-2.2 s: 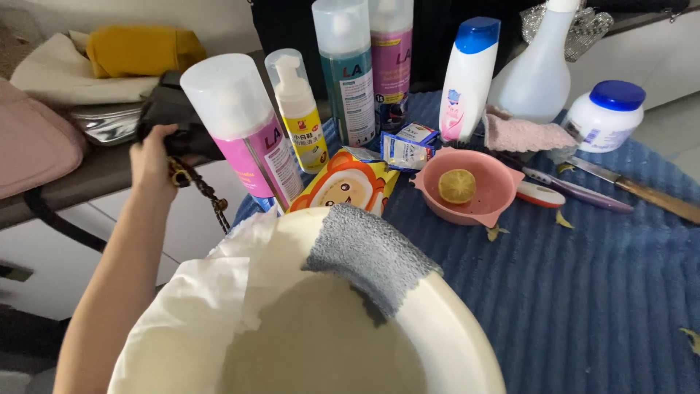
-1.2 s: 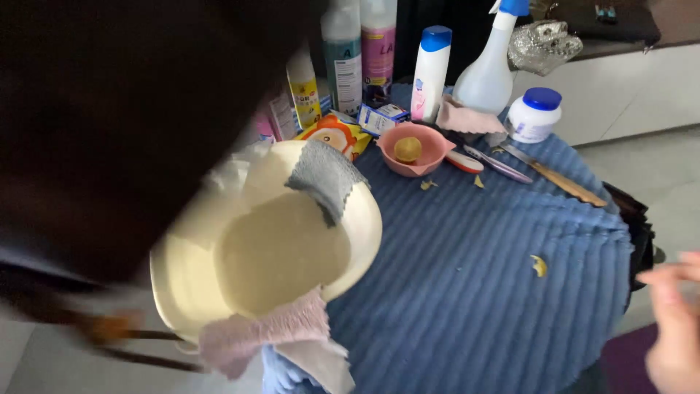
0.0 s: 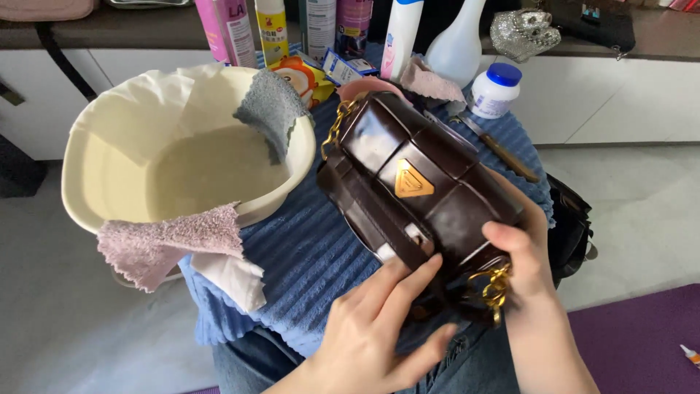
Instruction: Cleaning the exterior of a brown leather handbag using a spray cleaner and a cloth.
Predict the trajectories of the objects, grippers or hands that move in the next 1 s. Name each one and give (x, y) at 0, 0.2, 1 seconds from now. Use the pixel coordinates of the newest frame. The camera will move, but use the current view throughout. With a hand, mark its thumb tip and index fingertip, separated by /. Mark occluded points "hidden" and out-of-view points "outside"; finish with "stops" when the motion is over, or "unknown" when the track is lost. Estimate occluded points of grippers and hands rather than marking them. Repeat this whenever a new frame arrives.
brown leather handbag: (421, 202) (427, 198) (412, 227)
left hand: (451, 328)/(436, 259) (432, 335)/(430, 291) (384, 290)/(368, 245)
right hand: (488, 226)/(471, 172) (514, 201)/(485, 162) (475, 178)/(438, 160)

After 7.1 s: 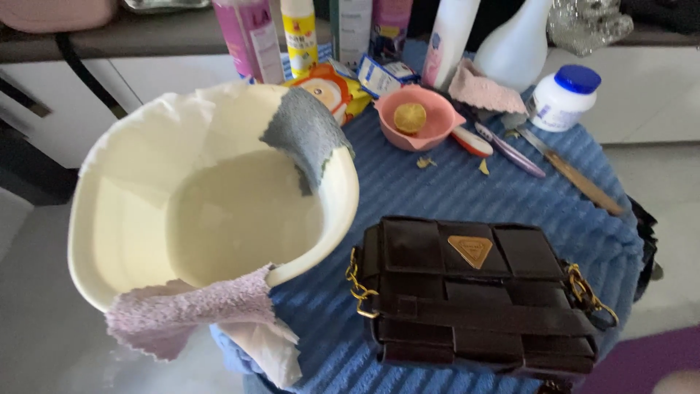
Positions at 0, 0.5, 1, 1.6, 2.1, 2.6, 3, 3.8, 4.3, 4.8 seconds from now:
white wipe cloth: (142, 129) (147, 127) (106, 86) (407, 243) (605, 292) (530, 140) (471, 144) (443, 129) (407, 94) (442, 106)
spray bottle with blue trigger: (514, 48) (514, 48) (514, 48) (514, 48) (514, 48) (514, 48) (522, 29) outside (681, 163) (663, 172)

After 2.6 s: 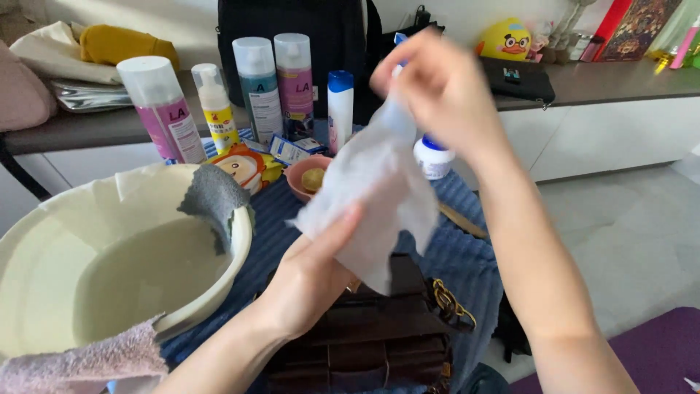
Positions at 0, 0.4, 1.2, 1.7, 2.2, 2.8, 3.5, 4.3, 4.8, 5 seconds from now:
white wipe cloth: (370, 197) (337, 204) (318, 195) (288, 171) (309, 178) (311, 180) (302, 177) (321, 197) (329, 204) (324, 205)
spray bottle with blue trigger: (400, 44) (391, 113) (419, 65) (436, 200) (432, 210) (423, 206) (436, 225) (428, 221) (444, 148) (429, 90)
left hand: (355, 204)/(389, 170) (304, 174)/(332, 156) (280, 168)/(298, 157) (247, 160)/(262, 155) (251, 159)/(295, 138) (246, 160)/(294, 137) (233, 158)/(277, 133) (252, 159)/(313, 146) (260, 164)/(313, 152) (266, 162)/(313, 157)
right hand: (394, 76)/(385, 75) (377, 85)/(403, 67) (440, 5)/(435, 40) (396, 167)/(381, 163) (368, 189)/(361, 179) (356, 178)/(365, 186) (367, 210)/(377, 206) (355, 202)/(375, 208) (400, 82)/(405, 81) (450, 24)/(438, 47)

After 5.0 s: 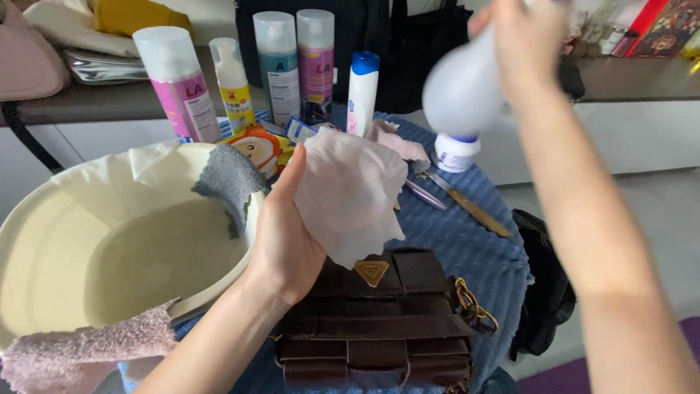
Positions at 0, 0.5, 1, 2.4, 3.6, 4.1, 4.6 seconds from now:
brown leather handbag: (372, 320) (372, 320) (372, 320) (372, 320) (357, 342) (368, 344) (377, 295)
white wipe cloth: (348, 195) (352, 197) (344, 183) (458, 222) (370, 307) (431, 294) (489, 226)
spray bottle with blue trigger: (472, 77) (426, 99) (424, 107) stops
left hand: (299, 147)/(346, 144) (303, 152)/(337, 141) (304, 144)/(332, 135) (355, 319)/(330, 249) outside/(299, 290) outside/(299, 321) (357, 374)/(293, 311)
right hand: (498, 5)/(481, 30) (423, 33)/(432, 32) (414, 70)/(460, 52) (431, 234)/(436, 227) outside/(349, 310) (422, 348)/(415, 292) (465, 258)/(482, 208)

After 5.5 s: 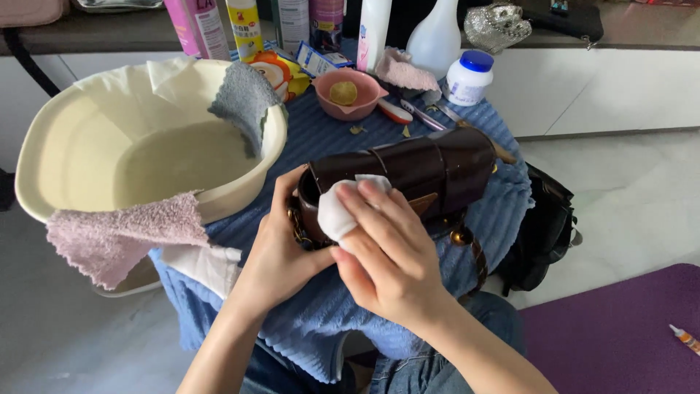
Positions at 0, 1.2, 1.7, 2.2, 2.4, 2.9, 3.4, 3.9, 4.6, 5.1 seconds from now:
brown leather handbag: (396, 184) (389, 185) (401, 187) (396, 174) (386, 172) (377, 164) (378, 161) (367, 167) (368, 165) (370, 162)
white wipe cloth: (345, 206) (365, 217) (360, 251) (343, 225) (358, 206) (344, 182) (342, 204) (360, 155) (362, 158) (357, 187)
left hand: (346, 246)/(314, 172) (361, 248)/(316, 174) (358, 244)/(325, 169) (354, 244)/(321, 163) (356, 235)/(319, 145) (349, 219)/(309, 134) (342, 233)/(311, 140) (347, 219)/(306, 133) stops
right hand: (339, 249)/(334, 218) (370, 219)/(367, 234) (356, 246)/(347, 259) (366, 257)/(340, 242) (369, 216)/(359, 211) (353, 198)/(341, 188) (336, 214)/(332, 213) (369, 162)/(365, 171) (361, 192)/(367, 165) (363, 199)/(358, 190)

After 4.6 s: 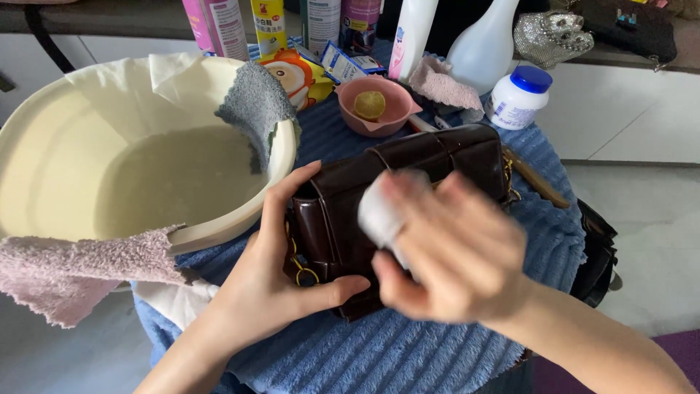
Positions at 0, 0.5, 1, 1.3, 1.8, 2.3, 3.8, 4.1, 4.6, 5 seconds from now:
brown leather handbag: (392, 213) (395, 208) (391, 215) (387, 215) (386, 216) (395, 217) (402, 222) (399, 224) (416, 223) (422, 227)
white wipe cloth: (385, 211) (375, 246) (394, 199) (395, 199) (405, 216) (414, 231) (464, 170) (426, 184) (435, 195) (448, 197)
left hand: (360, 285)/(317, 167) (360, 285)/(317, 168) (360, 286)/(318, 167) (360, 286)/(315, 169) (359, 283)/(315, 167) (360, 290)/(318, 172) (362, 297)/(322, 177) (364, 301)/(324, 178) (394, 302)/(358, 174) (437, 269)/(377, 149)
right hand: (380, 258)/(391, 219) (382, 267)/(377, 248) (397, 225)/(393, 201) (389, 223)/(408, 214) (369, 260)/(411, 237) (397, 285)/(405, 247) (500, 171)/(472, 176) (425, 219)/(437, 218) (455, 226)/(431, 212) (475, 227)/(458, 221)

